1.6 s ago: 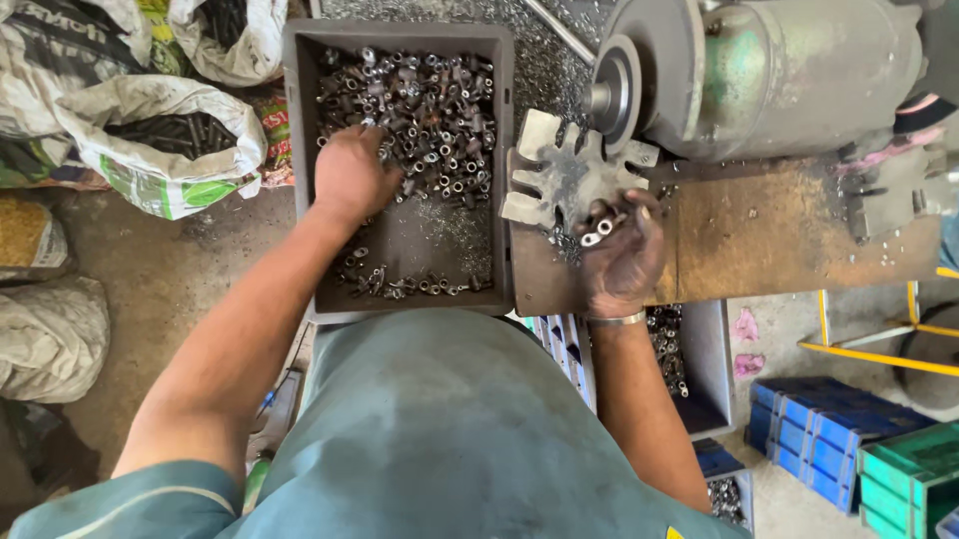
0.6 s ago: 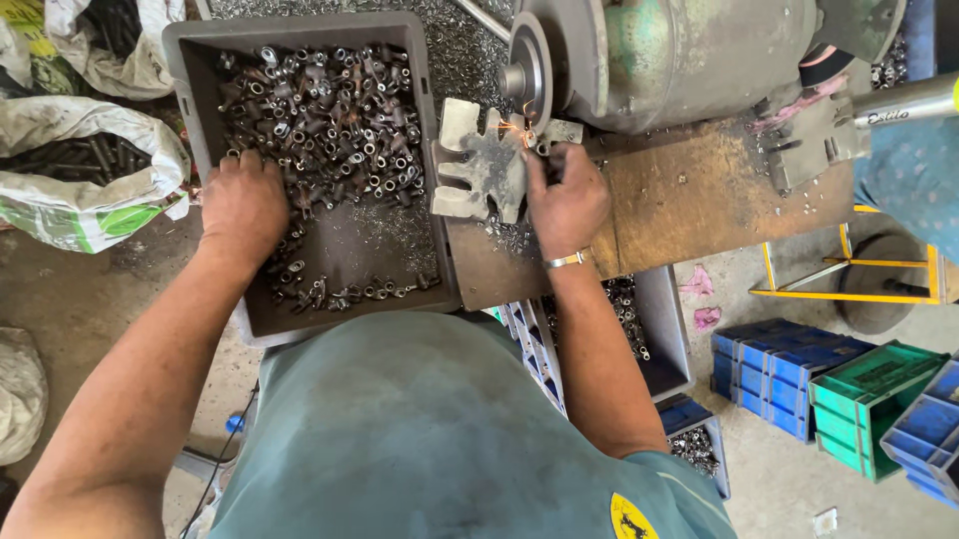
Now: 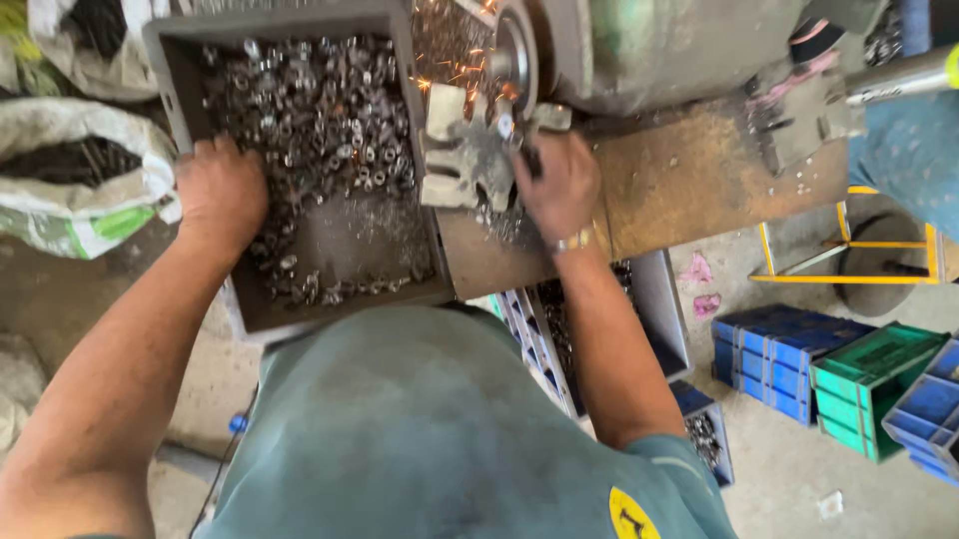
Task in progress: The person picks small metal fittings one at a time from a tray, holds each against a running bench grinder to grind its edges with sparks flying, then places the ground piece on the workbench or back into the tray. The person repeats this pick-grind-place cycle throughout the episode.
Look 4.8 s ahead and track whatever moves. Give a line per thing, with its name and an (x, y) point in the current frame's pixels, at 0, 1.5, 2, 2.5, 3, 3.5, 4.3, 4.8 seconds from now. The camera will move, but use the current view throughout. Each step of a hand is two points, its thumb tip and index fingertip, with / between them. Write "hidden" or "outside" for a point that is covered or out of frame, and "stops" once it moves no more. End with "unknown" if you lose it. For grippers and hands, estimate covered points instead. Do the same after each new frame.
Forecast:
small metal fitting: (508, 129) (619, 185) stops
small metal fitting: hidden (525, 138) (531, 131) (490, 167) (574, 217) hidden hidden hidden
small metal fitting: hidden hidden hidden hidden (383, 202) (525, 147) (532, 128) (502, 168)
left hand: (247, 170)/(243, 171) (356, 195)/(338, 182) (335, 240)/(318, 231) (305, 204)/(288, 186) (373, 199)/(380, 195) (422, 213)/(421, 194) (404, 258)/(401, 236) (368, 189)/(351, 175)
right hand: (517, 151)/(535, 143) (519, 150)/(545, 143) (522, 135)/(554, 132) (503, 180)/(520, 178) (478, 214)/(490, 181) (521, 159)/(543, 132) (521, 134)/(554, 129) (516, 181)/(533, 177)

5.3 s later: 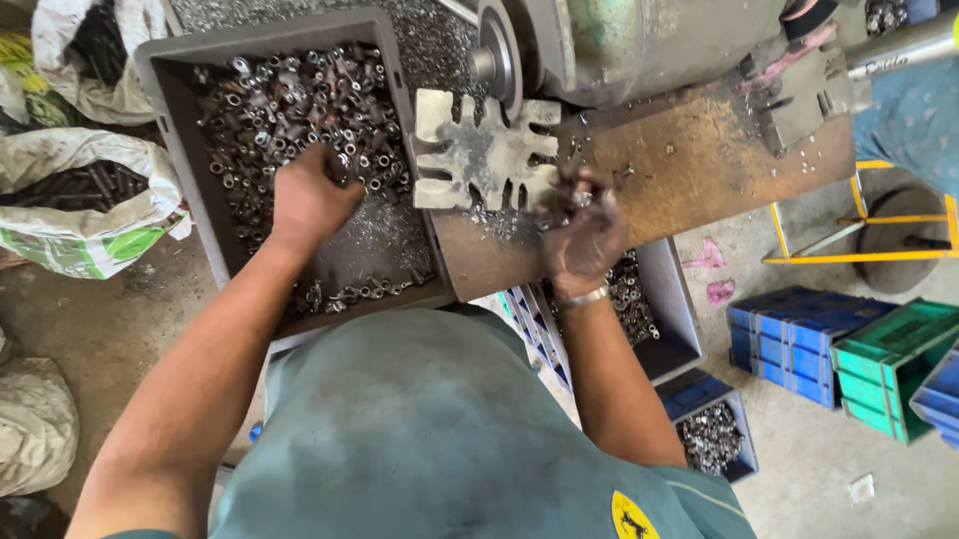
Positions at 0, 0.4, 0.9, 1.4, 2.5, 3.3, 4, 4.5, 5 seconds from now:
small metal fitting: (581, 198) (573, 160) hidden hidden hidden hidden hidden hidden hidden
small metal fitting: hidden (463, 206) (522, 133) (515, 133) (496, 185) (604, 139) stops
small metal fitting: hidden hidden hidden hidden hidden (487, 173) (521, 124) (500, 167) hidden
left hand: (358, 185)/(336, 163) (455, 217)/(463, 187) (448, 228)/(456, 201) (442, 233)/(450, 209) (232, 92)/(221, 86) (458, 195)/(455, 183) (415, 258)/(409, 241) (353, 203)/(341, 195) (334, 177)/(337, 159)
right hand: (597, 198)/(581, 180) (469, 228)/(487, 187) (512, 147)/(537, 125) (510, 143)/(534, 131) (512, 199)/(527, 197) (486, 189)/(508, 174) (515, 133)/(544, 125) (501, 176)/(519, 172) (508, 197)/(529, 177)

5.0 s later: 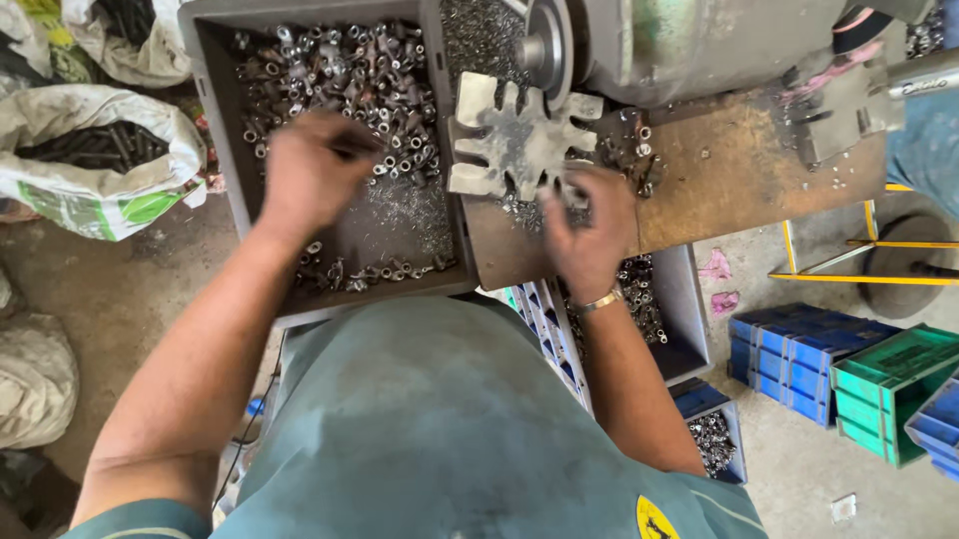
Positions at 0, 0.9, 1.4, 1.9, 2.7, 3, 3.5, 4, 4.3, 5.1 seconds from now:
small metal fitting: (355, 147) (555, 118) (561, 112) hidden hidden hidden hidden hidden hidden hidden
small metal fitting: hidden hidden hidden (488, 232) (555, 118) (558, 113) (541, 134) hidden hidden hidden
small metal fitting: hidden hidden hidden hidden hidden hidden hidden (492, 209) (552, 152) (561, 111)
left hand: (366, 156)/(370, 138) (347, 180)/(347, 169) (354, 195)/(360, 184) (474, 223)/(480, 205) (382, 194)/(365, 174) (358, 193)/(347, 174) (332, 185)/(333, 167) (477, 197)/(471, 188) (437, 215)/(426, 193) (318, 202)/(313, 198)
right hand: (541, 189)/(564, 171) (551, 131)/(575, 126) (550, 121)/(575, 113) (512, 244)/(527, 217) (550, 132)/(574, 123) (556, 123)/(581, 118) (553, 154)/(569, 149) (490, 225)/(513, 196) (541, 164)/(564, 144) (555, 121)/(582, 113)

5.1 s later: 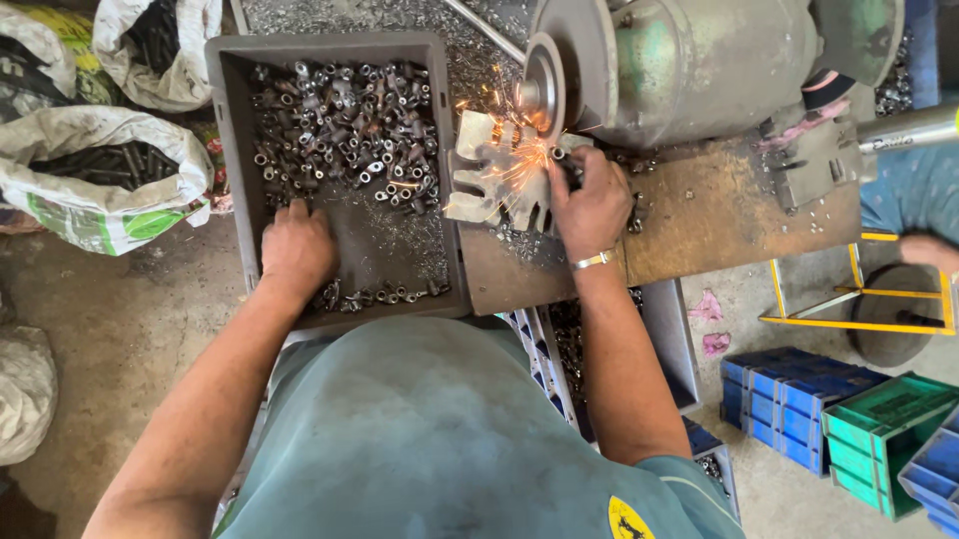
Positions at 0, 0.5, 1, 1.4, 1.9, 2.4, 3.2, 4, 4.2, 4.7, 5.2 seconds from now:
small metal fitting: (556, 153) (542, 186) hidden hidden hidden hidden hidden hidden hidden hidden hidden
small metal fitting: hidden hidden (412, 205) (536, 185) (550, 161) (542, 150) hidden hidden hidden hidden hidden
small metal fitting: hidden hidden hidden hidden hidden hidden (468, 221) (553, 162) (546, 166) (553, 160) (545, 182)
left hand: (321, 228)/(317, 223) (398, 207)/(397, 194) (404, 212)/(404, 201) (450, 207)/(451, 194) (434, 230)/(429, 217) (429, 222)/(421, 190) (452, 229)/(464, 206) (432, 240)/(427, 224) (428, 240)/(420, 223) (406, 234)/(396, 210) (413, 231)/(408, 209)
right hand: (550, 161)/(575, 155) (549, 204)/(566, 202) (531, 239)/(556, 215) (524, 197)/(548, 183) (540, 168)/(571, 161) (534, 166)/(558, 158) (497, 247)/(519, 221) (544, 174)/(563, 173) (537, 175)/(560, 173) (545, 168)/(573, 167) (554, 195)/(566, 190)

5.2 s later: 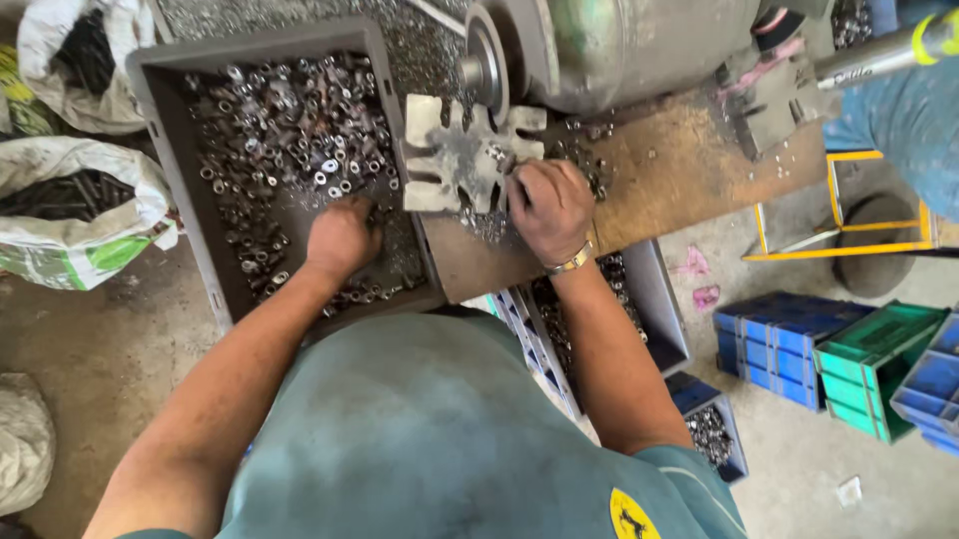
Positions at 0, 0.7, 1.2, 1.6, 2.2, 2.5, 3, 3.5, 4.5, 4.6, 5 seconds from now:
small metal fitting: hidden (489, 177) (503, 131) (510, 129) (485, 185) hidden hidden hidden hidden hidden hidden
small metal fitting: hidden hidden hidden hidden hidden hidden (282, 177) (461, 198) (510, 128) (496, 120) hidden
left hand: (380, 224)/(372, 203) (424, 226)/(424, 196) (418, 239)/(418, 221) (402, 243)/(397, 227) (300, 161)/(275, 155) (306, 153)/(273, 158) (318, 183)/(301, 163) (444, 209)/(444, 208) (408, 244)/(403, 225) (397, 230)/(388, 210) (285, 151)/(268, 140)
right hand: (512, 170)/(523, 163) (488, 186)/(506, 173) (496, 142)/(524, 127) (505, 137)/(536, 125) (492, 192)/(507, 192) (538, 188)/(552, 183) (485, 244)/(496, 237) (462, 207)/(482, 184) (501, 134)/(523, 129) (495, 138)/(515, 133) (507, 196)/(521, 196)

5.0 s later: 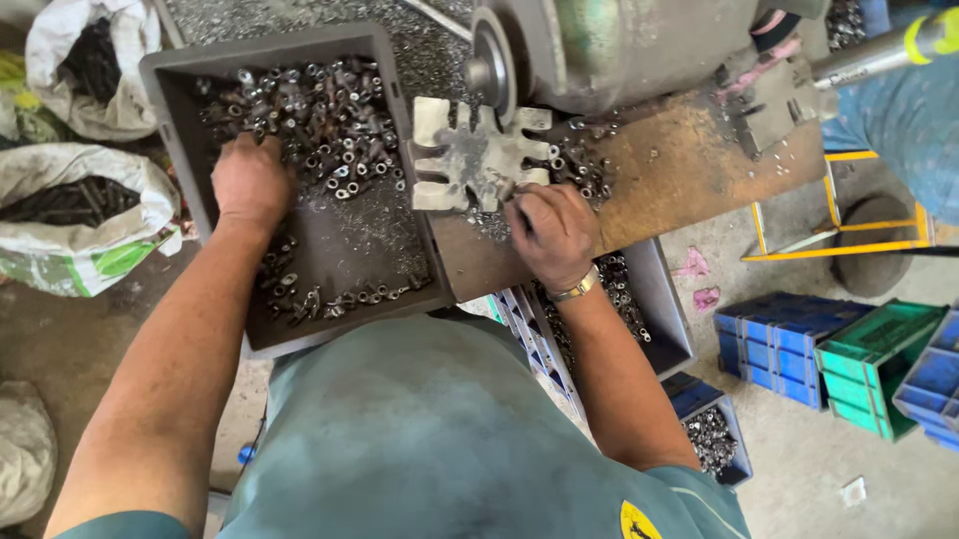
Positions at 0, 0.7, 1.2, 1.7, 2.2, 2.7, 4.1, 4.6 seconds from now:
small metal fitting: hidden (462, 202) (517, 155) (510, 131) (518, 124) (503, 180) hidden hidden
small metal fitting: hidden hidden hidden hidden hidden hidden (372, 210) (390, 244)
left hand: (291, 156)/(274, 145) (448, 191)/(452, 201) (448, 226)/(444, 224) (450, 241)/(445, 238) (431, 252)/(428, 241) (307, 125)/(265, 103) (374, 210)/(367, 203) (380, 241)/(380, 241)
right hand: (511, 197)/(525, 196) (461, 218)/(479, 197) (515, 163)/(530, 156) (503, 140)/(527, 134) (509, 131)/(536, 125) (514, 193)/(527, 191) (547, 146)/(564, 112) (583, 186)/(605, 161)

